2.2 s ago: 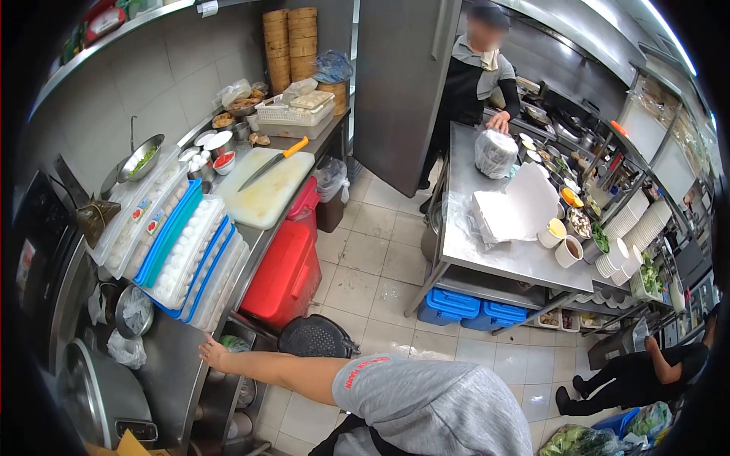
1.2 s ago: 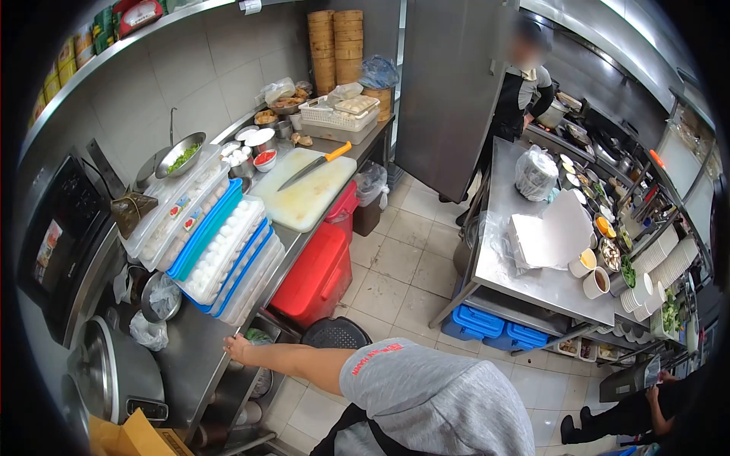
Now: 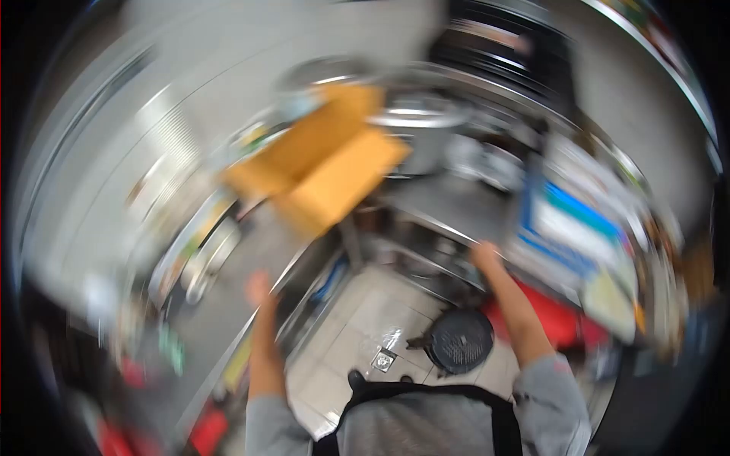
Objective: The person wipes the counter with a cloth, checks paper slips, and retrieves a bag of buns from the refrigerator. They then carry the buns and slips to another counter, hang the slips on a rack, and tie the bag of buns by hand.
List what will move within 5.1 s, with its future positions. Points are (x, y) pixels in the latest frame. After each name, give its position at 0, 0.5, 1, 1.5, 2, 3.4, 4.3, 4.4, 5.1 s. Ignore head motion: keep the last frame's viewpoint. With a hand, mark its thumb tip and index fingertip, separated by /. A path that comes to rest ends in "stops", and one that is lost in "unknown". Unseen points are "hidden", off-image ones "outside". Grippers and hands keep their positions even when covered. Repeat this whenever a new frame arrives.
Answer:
green cleaning cloth: (171, 348) (171, 348) (171, 348) (168, 379) (168, 407) (143, 432) (131, 444) stops
left hand: (280, 292)/(263, 272) (336, 401)/(329, 383) (237, 443)/(232, 433) outside/(209, 453) (181, 447)/(181, 441) outside unknown
right hand: (472, 256)/(475, 252) (455, 274)/(463, 248) (184, 388)/(170, 377) (172, 384)/(159, 376) (163, 405)/(156, 406) (134, 425)/(134, 421) unknown

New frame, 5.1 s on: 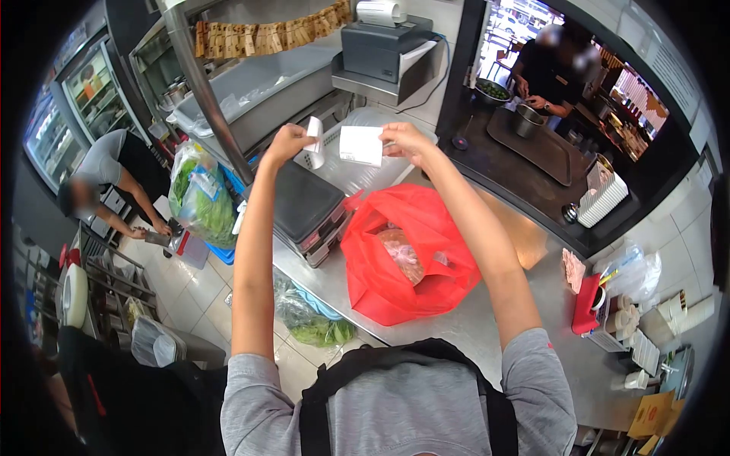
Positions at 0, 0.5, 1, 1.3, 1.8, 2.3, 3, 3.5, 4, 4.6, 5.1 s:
bunch of white paper slips: (356, 146) (377, 158) (364, 159) (341, 177) (329, 184) (331, 184) (331, 184) (330, 184) (324, 189) hidden hidden
single printed paper slip: (378, 13) (378, 13) (378, 13) (378, 13) (366, 13) (407, 43) (409, 38) (411, 57) (399, 60) hidden hidden
left hand: (314, 140)/(309, 144) (352, 153)/(361, 145) (346, 144)/(354, 150) (328, 163)/(331, 167) (321, 177)/(317, 179) (321, 177)/(318, 178) (322, 178)/(319, 180) (321, 179)/(317, 176) (318, 191)/(317, 190) unknown
right hand: (378, 138)/(374, 136) (411, 130)/(404, 128) (382, 146)/(377, 138) (349, 150)/(343, 141) (374, 16)/(374, 5) (430, 47)/(428, 17) (426, 48)/(415, 34) (432, 44)/(429, 40) (421, 56)/(424, 33) (299, 361)/(288, 354) outside

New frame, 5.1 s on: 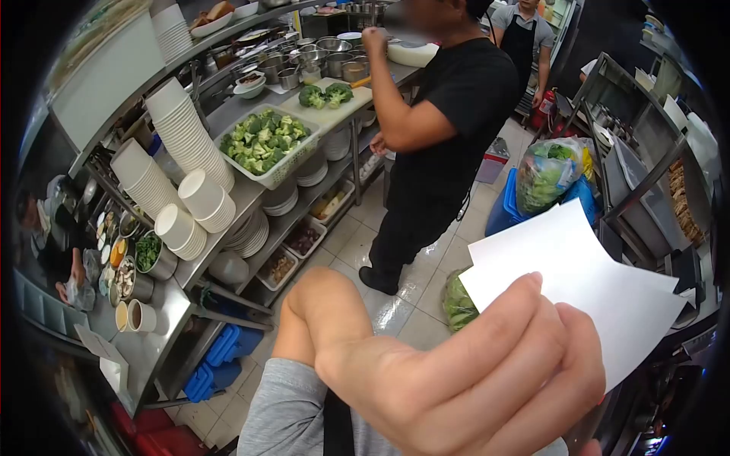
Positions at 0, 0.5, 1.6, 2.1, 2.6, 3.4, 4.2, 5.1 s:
bunch of white paper slips: (576, 285) (549, 318) (587, 350) (610, 352) (608, 364) (468, 234) (483, 189) (500, 115)
left hand: (534, 387)/(570, 353) (538, 359)/(578, 359) (566, 383)/(587, 368) (585, 377)/(612, 363) (585, 388)/(605, 376) (451, 253)/(466, 244) (478, 196)/(484, 192) (469, 147)/(469, 142)
right hand: (485, 292)/(486, 285) (533, 298)/(533, 292) (574, 321)/(574, 314) (578, 340)/(577, 336) (557, 327)/(553, 322) (510, 101)/(513, 93) (473, 145)/(464, 138) (486, 96)/(474, 96)

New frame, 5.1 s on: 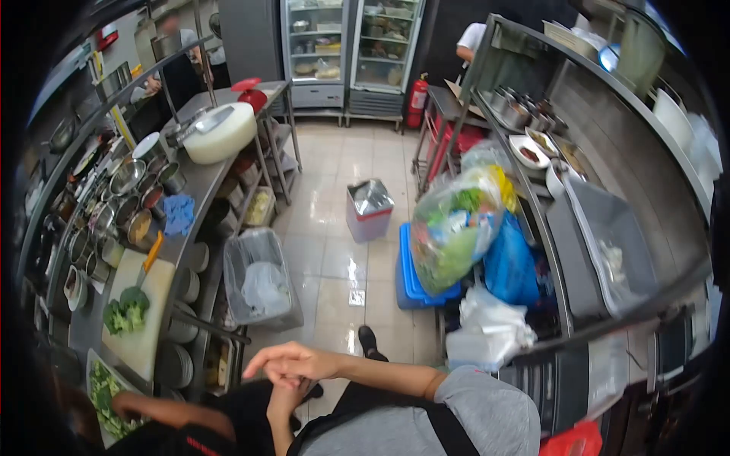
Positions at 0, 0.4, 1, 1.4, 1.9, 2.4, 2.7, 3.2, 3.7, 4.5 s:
bunch of white paper slips: (339, 287) (338, 208) (300, 106) (311, 81) (284, 59) (296, 48) (295, 46) (303, 40) (286, 17) hidden
glass refrigerator door: (315, 40) (315, 40) (315, 40) (315, 40) (315, 40) (315, 40) (315, 40) (315, 40) (315, 40) (294, 4)
left hand: (309, 373)/(305, 362) (331, 217)/(321, 188) (297, 101)/(286, 93) (306, 79)/(310, 77) (284, 60)/(281, 58) (295, 49)/(292, 46) (295, 47)/(292, 44) (303, 42)/(300, 40) (290, 18)/(286, 17) (282, 4)/(283, 5)
right hand: (273, 368)/(251, 374) (358, 197)/(350, 189) (308, 108)/(307, 105) (316, 80)/(317, 79) (302, 63)/(299, 64) (306, 53)/(307, 50) (319, 37)/(319, 36) (326, 34)/(325, 34) (317, 18)/(316, 16) (278, 10)/(278, 8)

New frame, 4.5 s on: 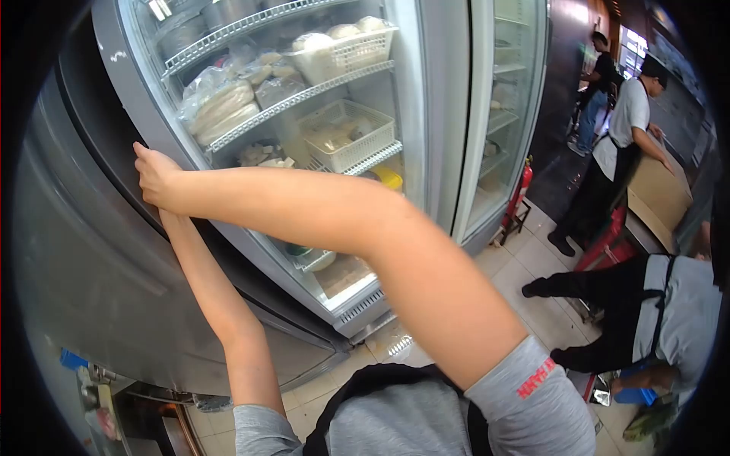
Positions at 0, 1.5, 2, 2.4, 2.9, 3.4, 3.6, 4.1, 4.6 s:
bunch of white paper slips: hidden (290, 176) (310, 156) (299, 163) (285, 113) hidden hidden hidden (336, 152)
glass refrigerator door: (297, 137) (563, 189) (551, 115) stops
clear bag of white buns: (313, 44) (313, 44) (313, 44) (306, 41) (308, 53) (305, 153) (304, 158) (312, 168) (350, 168)
clear bag of white buns: (343, 33) (343, 33) (343, 33) (343, 33) (343, 33) (343, 33) (343, 33) (341, 33) (336, 15)
left hand: (159, 145)/(165, 145) (212, 179)/(275, 152) (253, 152)/(306, 141) (258, 162)/(289, 148) (268, 127)/(286, 111) (279, 160)/(295, 148) (277, 163)/(293, 152) (285, 170)/(305, 163) (304, 172)/(346, 159)
right hand: (165, 194)/(160, 184) (617, 316)/(625, 326) (558, 227)/(608, 193) (296, 48)/(317, 27) (297, 61)/(309, 41) (170, 259)/(189, 257) (215, 257)/(212, 247) (325, 41)/(333, 31) (328, 32)/(342, 5)

